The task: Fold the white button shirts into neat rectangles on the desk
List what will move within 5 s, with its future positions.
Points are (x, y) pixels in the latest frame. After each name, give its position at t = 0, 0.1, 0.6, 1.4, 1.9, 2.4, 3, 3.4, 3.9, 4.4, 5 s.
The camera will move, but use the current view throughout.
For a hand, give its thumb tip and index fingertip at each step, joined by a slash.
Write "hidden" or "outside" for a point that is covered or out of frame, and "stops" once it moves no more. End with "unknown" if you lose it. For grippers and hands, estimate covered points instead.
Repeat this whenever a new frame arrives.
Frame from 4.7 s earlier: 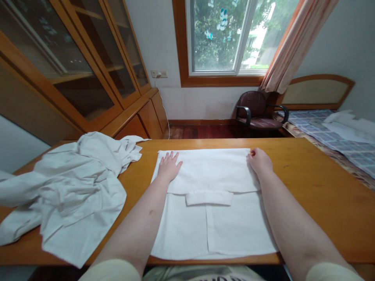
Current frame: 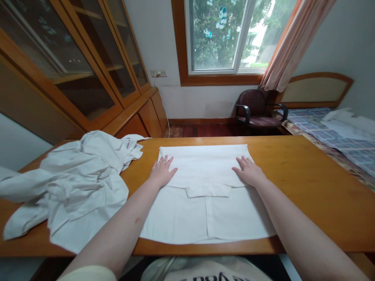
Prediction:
white button shirt: (207, 188) (207, 188) (207, 188) (208, 186) (209, 168) (210, 184) (210, 179) (209, 166) (208, 167) (208, 169) (208, 171)
left hand: (177, 167)/(172, 158) (177, 162)/(173, 158) (171, 154)/(161, 150) (171, 155)/(167, 154) (164, 143)/(160, 141) (161, 182)/(164, 178) (166, 179)/(158, 176) (162, 159)/(156, 162) (159, 163)/(157, 169) (154, 175)/(159, 167) (158, 179)/(159, 170)
right hand: (233, 166)/(237, 159) (232, 162)/(236, 159) (242, 152)/(248, 152) (240, 154)/(242, 151) (255, 142)/(258, 140) (259, 174)/(259, 172) (257, 162)/(251, 169) (253, 164)/(251, 165) (249, 164)/(249, 168) (257, 170)/(257, 172) (255, 177)/(255, 176)

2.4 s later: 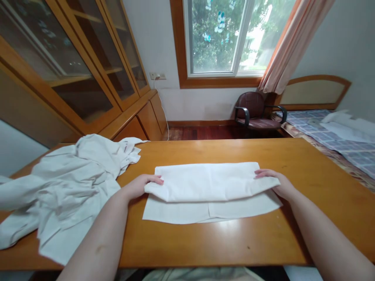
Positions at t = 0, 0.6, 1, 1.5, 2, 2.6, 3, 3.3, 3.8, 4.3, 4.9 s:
white button shirt: (210, 190) (209, 185) (209, 171) (208, 171) (208, 174) (207, 176) stops
left hand: (158, 188)/(162, 183) (164, 184)/(156, 181) (160, 164)/(154, 166) (157, 168)/(155, 174) (152, 180)/(157, 171) (155, 185)/(157, 175) (155, 188)/(156, 175) (154, 189)/(152, 171) (206, 185)/(209, 172) (209, 192)/(210, 175) (213, 199)/(209, 174)
right hand: (261, 179)/(259, 176) (258, 166)/(252, 174) (253, 169)/(251, 169) (249, 169)/(249, 172) (257, 175)/(258, 177) (256, 182)/(256, 181) (257, 184)/(258, 184) (254, 183)/(258, 182) (251, 180)/(257, 180) (256, 171)/(259, 176) (231, 165)/(233, 157)

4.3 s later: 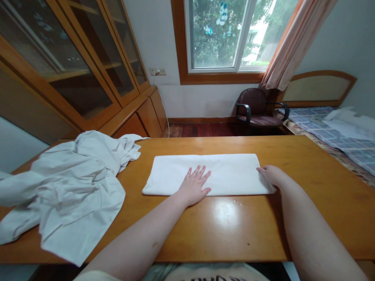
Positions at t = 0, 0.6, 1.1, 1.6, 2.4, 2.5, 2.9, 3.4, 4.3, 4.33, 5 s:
left hand: (210, 189)/(210, 172) (213, 196)/(209, 171) (213, 196)/(208, 171) (213, 194)/(208, 171) (220, 170)/(215, 157) (212, 169)/(207, 157) (181, 165)/(178, 155) (171, 161)/(166, 154) (168, 182)/(169, 171) (167, 183)/(167, 171) (153, 190)/(143, 181)
right hand: (257, 169)/(260, 174) (232, 162)/(234, 155) (205, 169)/(207, 157) (235, 159)/(240, 152) (235, 159)/(240, 152) (235, 159)/(240, 152) (235, 159)/(240, 153) (236, 159)/(241, 152) (241, 179)/(243, 167) stops

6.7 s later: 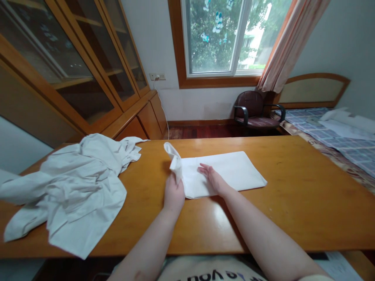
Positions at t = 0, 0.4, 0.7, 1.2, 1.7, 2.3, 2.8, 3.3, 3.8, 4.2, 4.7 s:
white button shirt: (213, 173) (221, 171) (221, 172) (219, 175) (216, 179) (208, 184) (208, 185) (207, 181) stops
left hand: (181, 180)/(180, 168) (208, 194)/(219, 183) (217, 202)/(218, 184) (183, 165)/(182, 159) (189, 175)/(189, 168) (192, 184)/(187, 175) (193, 175)/(193, 176) (197, 180)/(200, 173) (214, 204)/(212, 181) (210, 191)/(199, 172) (181, 176)/(191, 170)
right hand: (211, 166)/(199, 164) (213, 162)/(204, 170) (214, 169)/(218, 172) (216, 172)/(218, 176) (215, 177)/(216, 177) (218, 185)/(221, 175) (222, 178)/(224, 180) (223, 174)/(222, 176) (222, 174)/(219, 172) (214, 183)/(212, 171) (217, 181)/(214, 170)

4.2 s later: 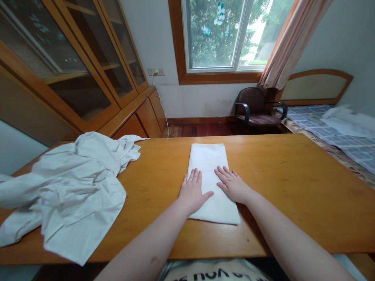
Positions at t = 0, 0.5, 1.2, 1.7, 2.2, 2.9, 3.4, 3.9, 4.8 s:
white button shirt: (210, 181) (210, 181) (213, 181) (210, 175) (207, 163) (207, 163) (207, 167) (206, 168) (204, 169)
left hand: (213, 192)/(201, 172) (182, 177)/(192, 170) (196, 184)/(205, 179) (193, 176)/(196, 173) (192, 170)/(193, 169) (188, 167)/(189, 166) (189, 170)/(185, 163) (189, 172)/(181, 164) (204, 163)/(200, 153)
right hand: (217, 183)/(215, 171) (220, 181)/(216, 170) (222, 180)/(218, 170) (230, 177)/(223, 173) (221, 177)/(219, 173) (225, 167)/(224, 171) (226, 169)/(226, 164) (225, 170)/(222, 165) (207, 159)/(207, 151)

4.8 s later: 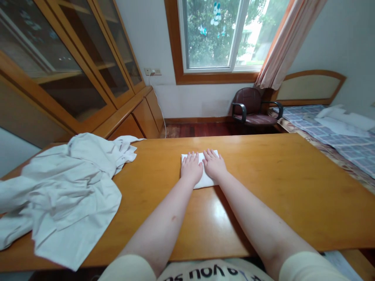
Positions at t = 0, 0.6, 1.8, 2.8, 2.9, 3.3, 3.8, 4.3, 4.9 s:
white button shirt: (202, 169) (202, 169) (204, 171) (202, 177) (202, 177) (199, 175) (202, 175) stops
left hand: (201, 163)/(197, 154) (192, 163)/(181, 156) (215, 189)/(208, 166) (204, 175)/(202, 164) (203, 174)/(201, 163) (194, 168)/(186, 159) (205, 174)/(198, 159) (188, 167)/(182, 159) (175, 159)/(178, 157)
right hand: (204, 160)/(204, 152) (204, 159)/(210, 151) (212, 162)/(212, 154) (215, 161)/(220, 163) (216, 162)/(221, 165) (213, 164)/(216, 168) (205, 168)/(204, 158) (208, 166)/(215, 156) (184, 179)/(190, 163)

